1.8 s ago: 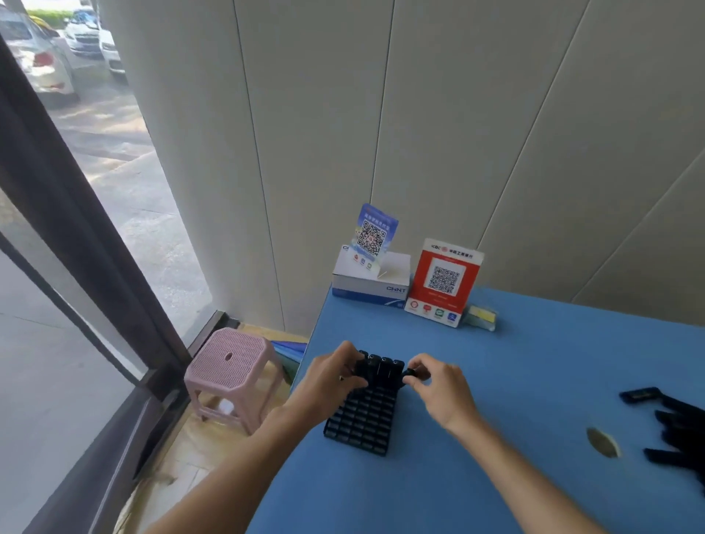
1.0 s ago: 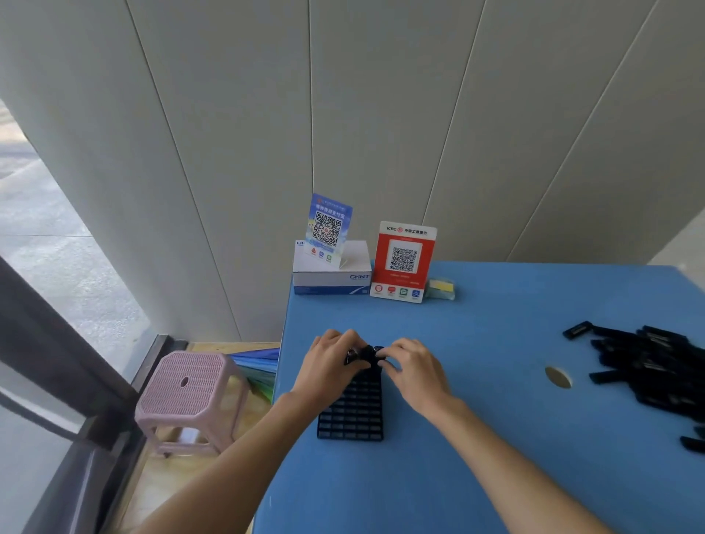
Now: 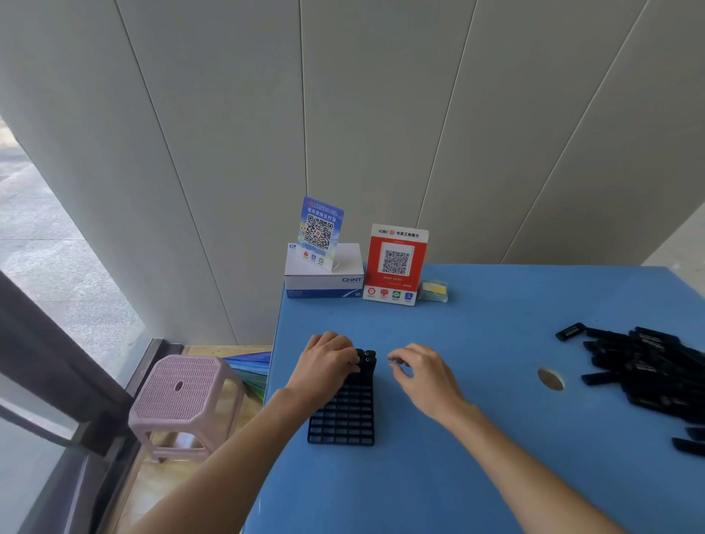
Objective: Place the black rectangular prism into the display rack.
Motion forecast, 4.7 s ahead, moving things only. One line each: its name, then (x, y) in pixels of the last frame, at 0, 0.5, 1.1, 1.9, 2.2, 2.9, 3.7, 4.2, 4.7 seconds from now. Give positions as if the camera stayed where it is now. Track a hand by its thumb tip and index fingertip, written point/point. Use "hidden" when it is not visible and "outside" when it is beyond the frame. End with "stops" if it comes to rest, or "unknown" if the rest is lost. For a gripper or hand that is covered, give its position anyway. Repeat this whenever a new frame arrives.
black rectangular prism: (690, 447) (690, 447) (690, 447) (690, 447) (691, 447) (703, 466) (660, 488) (516, 490) (356, 407)
black rectangular prism: (697, 434) (697, 434) (697, 434) (697, 434) (701, 432) outside (686, 447) (556, 445) (408, 377)
left hand: (352, 376)/(351, 367) (387, 392)/(389, 362) (604, 489)/(599, 453) outside outside outside outside (546, 513)/(553, 474) (374, 424)/(371, 394)
right hand: (392, 361)/(388, 354) (432, 377)/(436, 352) outside outside outside outside outside (589, 447)/(590, 436) (427, 375)/(428, 364)

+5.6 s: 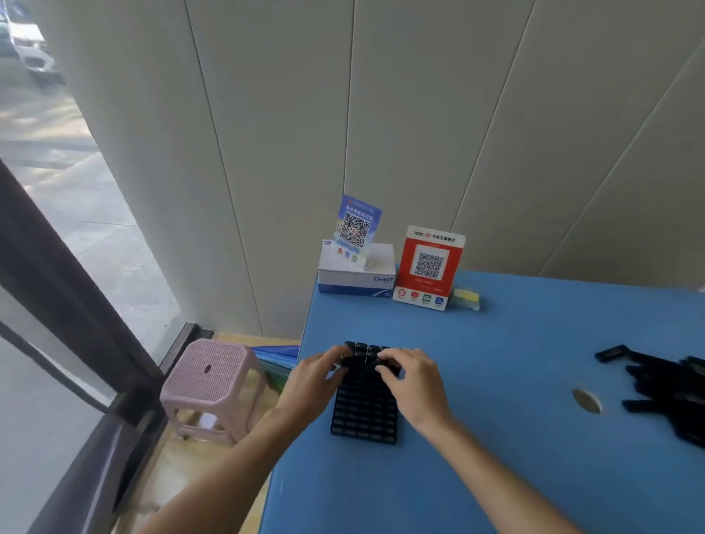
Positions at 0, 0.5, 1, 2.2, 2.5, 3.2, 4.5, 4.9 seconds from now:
black rectangular prism: (386, 363) (369, 363) (362, 362) hidden hidden hidden hidden hidden
black rectangular prism: hidden hidden hidden (694, 438) (694, 438) (694, 438) outside outside
left hand: (345, 368)/(349, 352) (344, 364)/(349, 348) (344, 369)/(350, 352) (623, 498)/(613, 458) outside outside outside outside
right hand: (378, 366)/(377, 355) (364, 367)/(363, 356) (361, 378)/(359, 363) outside outside outside outside outside

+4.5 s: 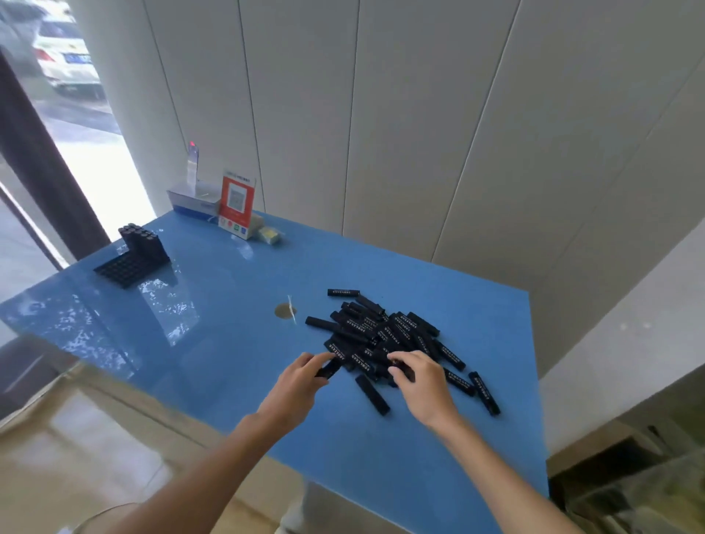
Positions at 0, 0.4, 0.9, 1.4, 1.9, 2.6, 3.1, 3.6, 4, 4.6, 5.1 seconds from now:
black rectangular prism: (328, 369) (262, 376) (112, 351) (72, 291) (94, 243) (125, 239) (129, 237) (134, 239) (137, 240) (142, 244) hidden
black rectangular prism: (403, 369) (321, 362) (152, 332) (89, 279) (115, 236) (140, 240) (136, 236) (139, 239) (141, 240) (143, 242) hidden
left hand: (323, 374)/(334, 352) (257, 376)/(271, 349) (98, 352)/(111, 323) (63, 291)/(63, 263) (89, 246)/(82, 226) (112, 237)/(114, 227) (116, 235)/(119, 227) (122, 236)/(126, 227) (127, 238)/(130, 228) (129, 245)/(132, 231) (132, 266)/(138, 250)
right hand: (391, 366)/(387, 355) (319, 344)/(318, 338) (152, 312)/(152, 308) (95, 260)/(93, 253) (125, 235)/(118, 225) (136, 244)/(140, 239) (132, 240)/(136, 233) (134, 249)/(135, 239) (138, 250)/(140, 239) (140, 251)/(146, 242) (151, 274)/(166, 265)

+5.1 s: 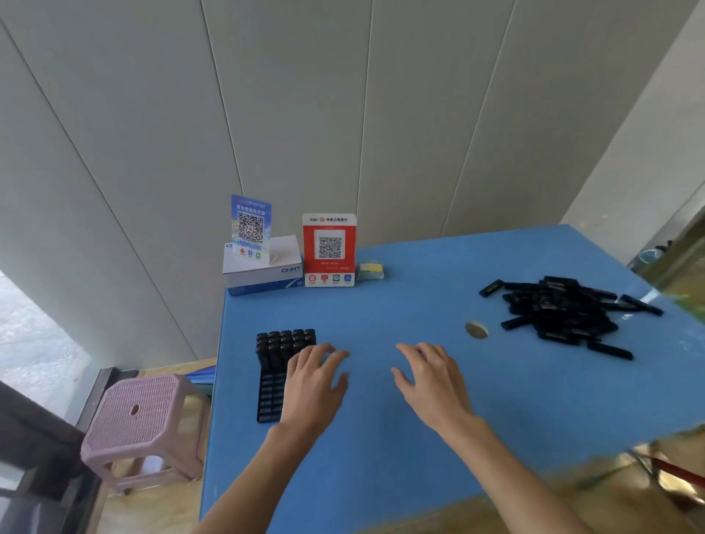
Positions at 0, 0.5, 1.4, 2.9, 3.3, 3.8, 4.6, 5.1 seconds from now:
black rectangular prism: (562, 338) (562, 338) (572, 338) (645, 362) (586, 432) (466, 447) (273, 359) (243, 362)
black rectangular prism: (610, 350) (610, 350) (616, 349) (655, 338) (611, 399) (510, 411) (332, 338) (318, 344)
left hand: (344, 379)/(343, 356) (517, 438)/(519, 413) (569, 352)/(576, 335) (642, 365)/(658, 339) (592, 438)/(590, 404) (472, 454)/(461, 421) (285, 367)/(274, 342) (250, 373)/(245, 351)
right hand: (395, 372)/(401, 351) (619, 420)/(617, 396) (642, 354)/(628, 339) (674, 321)/(664, 312) (626, 381)/(616, 373) (517, 393)/(503, 386) (340, 335)/(339, 326) (319, 349)/(312, 341)

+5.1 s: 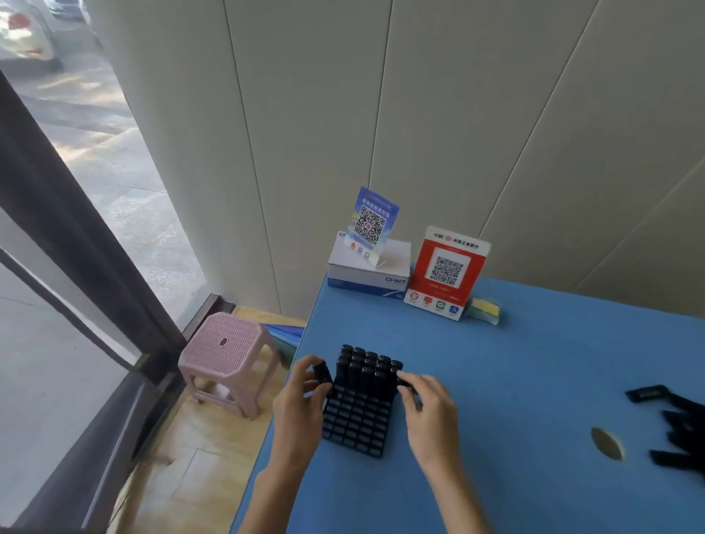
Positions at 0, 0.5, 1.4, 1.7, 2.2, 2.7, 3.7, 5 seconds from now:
black rectangular prism: (322, 373) (329, 369) (338, 376) hidden hidden hidden hidden hidden
left hand: (324, 387)/(328, 367) (328, 381)/(336, 364) (338, 391)/(344, 367) (370, 399)/(370, 367) outside/(563, 505) outside outside outside
right hand: (401, 390)/(396, 377) (394, 392)/(393, 378) (393, 399)/(394, 375) (435, 422)/(445, 396) outside outside outside outside

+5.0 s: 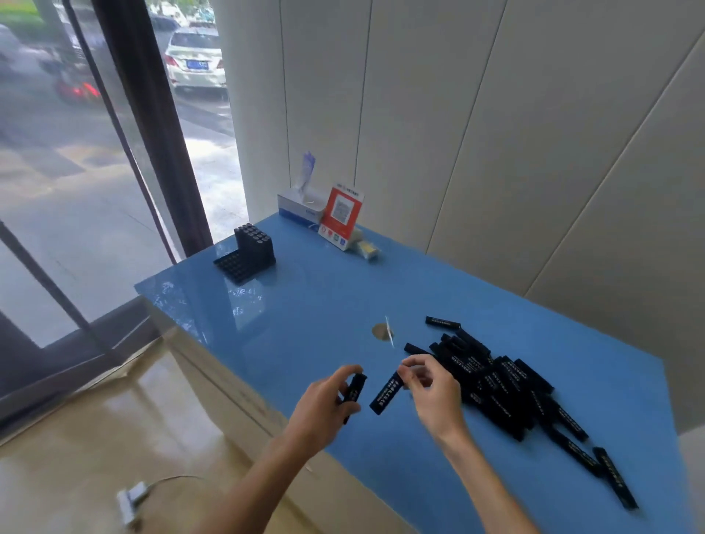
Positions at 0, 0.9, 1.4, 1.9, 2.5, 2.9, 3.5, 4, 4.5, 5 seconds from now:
black rectangular prism: (351, 396) (212, 294) (215, 247) (233, 229) (242, 235) (246, 238) (246, 244) hidden hidden hidden
black rectangular prism: (388, 392) (257, 292) (254, 247) (248, 234) (245, 236) (246, 236) (242, 238) hidden hidden hidden
left hand: (358, 402)/(362, 370) (211, 296)/(216, 272) (213, 245)/(216, 231) (229, 230)/(230, 217) (234, 231)/(240, 224) (239, 238)/(242, 228) (235, 246)/(242, 232) (238, 257)/(245, 239) (270, 343)/(282, 322) (333, 391)/(347, 374)
right hand: (399, 366)/(400, 368) (263, 282)/(262, 276) (260, 246)/(258, 240) (247, 240)/(244, 232) (244, 237)/(248, 232) (242, 246)/(244, 236) (239, 249)/(241, 238) (259, 267)/(271, 259) (299, 380)/(319, 369) (390, 482)/(409, 469)

